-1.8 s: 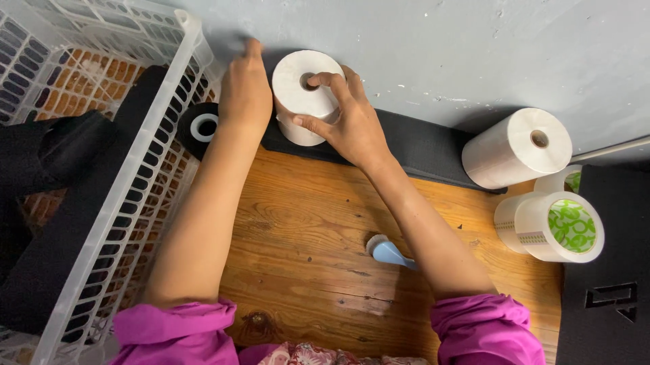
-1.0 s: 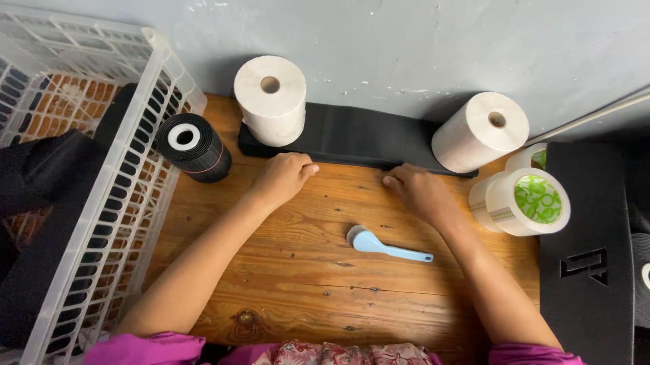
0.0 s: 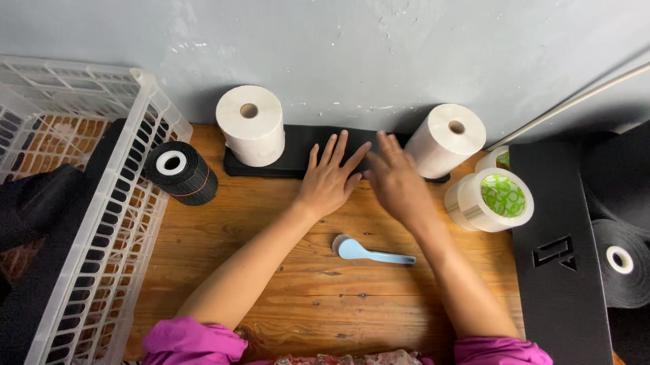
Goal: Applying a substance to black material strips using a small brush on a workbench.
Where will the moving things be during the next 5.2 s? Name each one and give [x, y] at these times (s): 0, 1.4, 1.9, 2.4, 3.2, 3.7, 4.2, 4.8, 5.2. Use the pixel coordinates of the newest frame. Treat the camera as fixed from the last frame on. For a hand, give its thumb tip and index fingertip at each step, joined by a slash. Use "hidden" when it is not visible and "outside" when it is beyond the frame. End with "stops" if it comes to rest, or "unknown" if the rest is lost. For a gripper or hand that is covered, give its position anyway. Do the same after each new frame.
clear tape roll with green core: [495, 200] [491, 197] [505, 140] [345, 142] [352, 142] stops
left hand: [361, 174]/[367, 143] [391, 190]/[380, 159] [382, 202]/[368, 163] [371, 213]/[364, 184] [332, 177]/[340, 156] unknown
right hand: [367, 174]/[367, 155] [465, 224]/[495, 193] [462, 190]/[507, 152] [342, 162]/[357, 148] [466, 223]/[487, 209] [459, 208]/[480, 194] [445, 166]/[466, 136] [368, 196]/[373, 185] [366, 198]/[371, 194]

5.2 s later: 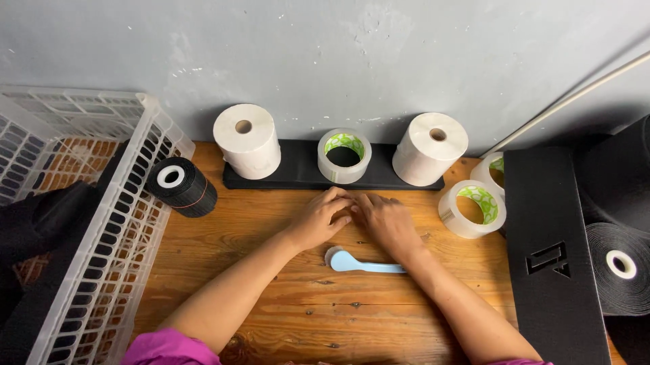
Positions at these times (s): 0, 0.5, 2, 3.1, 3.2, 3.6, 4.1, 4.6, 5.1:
small light blue brush: [361, 265] [361, 265] [361, 265] [361, 265] [361, 265] [361, 303] [362, 306] [359, 311] [356, 292]
long black material strip: [81, 248] [81, 248] [81, 248] [81, 248] [81, 248] [81, 248] [81, 248] [39, 314] [94, 190]
left hand: [351, 221]/[354, 208] [350, 222]/[353, 208] [345, 207]/[346, 197] [350, 215]/[351, 208] [346, 222]/[349, 213] [307, 209]/[316, 195] [110, 99]/[134, 93] [147, 182]/[123, 143] [105, 151]/[81, 121]
right hand: [358, 210]/[363, 206] [361, 210]/[361, 206] [261, 201]/[257, 189] [309, 223]/[303, 197] [345, 242]/[342, 213] [339, 287]/[355, 249] [345, 269]/[352, 252] [345, 338]/[336, 285] [340, 303]/[352, 284]

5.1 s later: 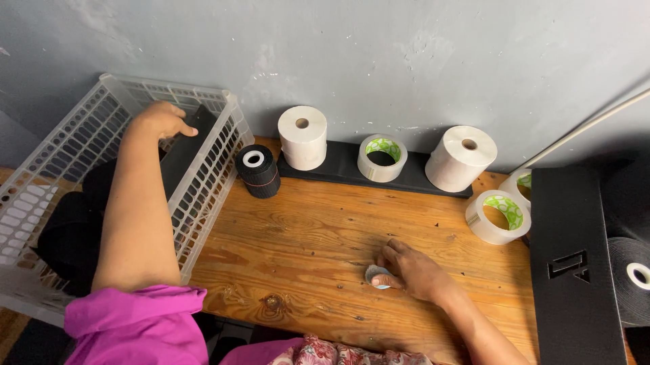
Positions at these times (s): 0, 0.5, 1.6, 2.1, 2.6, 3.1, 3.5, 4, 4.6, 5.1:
small light blue brush: [386, 278] [405, 278] [461, 211] [503, 216] [441, 218] [426, 234] [415, 237] [446, 228] [407, 252] [411, 276]
long black material strip: [181, 162] [167, 96] [371, 224] [365, 228] [322, 252] [330, 257] [329, 260] [328, 254] [329, 252] [330, 242]
left hand: [195, 132]/[180, 108] [156, 10]/[150, 13] [396, 201]/[398, 195] [333, 212]/[328, 213] [390, 232]/[389, 220] [394, 236]/[398, 226] [389, 238]/[396, 230] [384, 235]/[391, 228] [385, 223]/[392, 219] [382, 210]/[387, 211]
right hand: [372, 281]/[384, 269] [382, 285]/[391, 245] [444, 210]/[451, 197] [475, 220]/[489, 224] [432, 226]/[436, 218] [423, 237]/[428, 222] [419, 240]/[424, 225] [434, 231]/[441, 221] [409, 248]/[411, 241] [408, 273]/[403, 261]

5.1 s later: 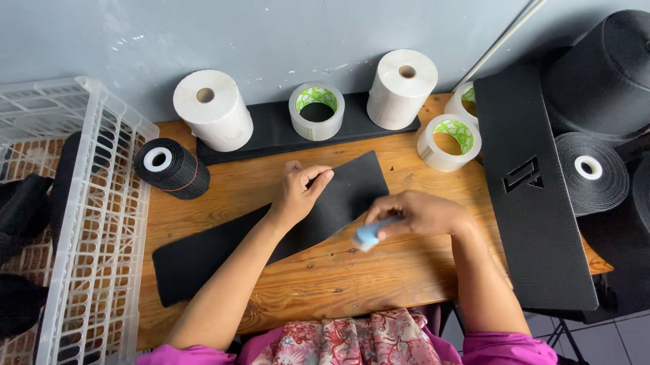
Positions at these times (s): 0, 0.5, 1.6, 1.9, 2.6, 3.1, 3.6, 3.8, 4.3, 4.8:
small light blue brush: [378, 230] [381, 180] [390, 196] [392, 194] [387, 222] [385, 187] [392, 173] [383, 177] [373, 182] [378, 233]
left hand: [330, 171]/[336, 170] [332, 173]/[338, 174] [333, 174]/[338, 174] [333, 173]/[338, 174] [325, 165]/[330, 167] [330, 170]/[334, 172] [329, 168]/[329, 175] [331, 170]/[332, 175] [333, 170]/[334, 176] [324, 164]/[323, 169]
right hand: [374, 232]/[366, 219] [374, 198]/[369, 177] [386, 209]/[386, 193] [390, 203]/[389, 187] [387, 231]/[377, 216] [381, 202]/[378, 180] [373, 191]/[380, 164] [360, 183]/[367, 176] [364, 189]/[369, 183] [369, 247]/[370, 245]

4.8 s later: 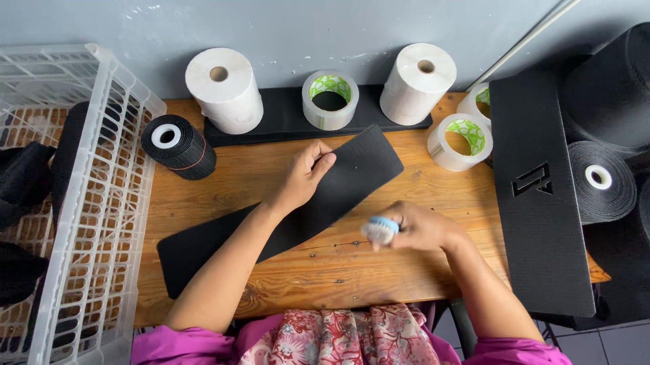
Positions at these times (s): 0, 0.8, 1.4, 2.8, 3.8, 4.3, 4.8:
small light blue brush: [383, 228] [384, 172] [371, 220] [396, 164] [400, 161] [404, 160] [412, 151]
long black material strip: [284, 221] [283, 225] [281, 220] [271, 210] [276, 202] [281, 200] [289, 208]
left hand: [333, 155]/[332, 160] [337, 158]/[337, 157] [336, 156]/[333, 156] [356, 175]/[354, 175] [365, 202]/[355, 209] [366, 272]/[383, 273] [326, 170]/[325, 164]
right hand: [374, 242]/[374, 239] [358, 178]/[367, 173] [356, 226]/[358, 217] [375, 162]/[381, 160] [379, 158]/[390, 159] [383, 159]/[394, 157] [396, 152]/[408, 138]

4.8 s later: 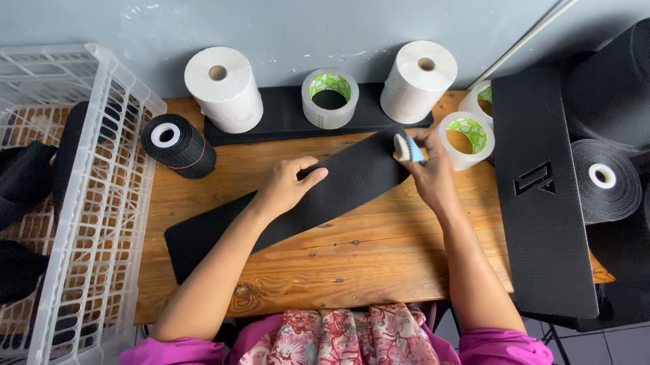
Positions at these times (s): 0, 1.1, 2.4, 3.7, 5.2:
small light blue brush: [412, 151] [347, 195] [384, 152] [339, 186] [379, 161]
long black material strip: [289, 208] [287, 218] [285, 215] [321, 204] [341, 185]
left hand: [327, 170]/[326, 164] [321, 169]/[328, 167] [328, 153]/[313, 179] [312, 174]/[318, 166] [276, 184]/[278, 163]
right hand: [397, 152]/[409, 138] [344, 191]/[340, 176] [373, 164]/[376, 144] [340, 189]/[341, 177] [375, 167]/[380, 153]

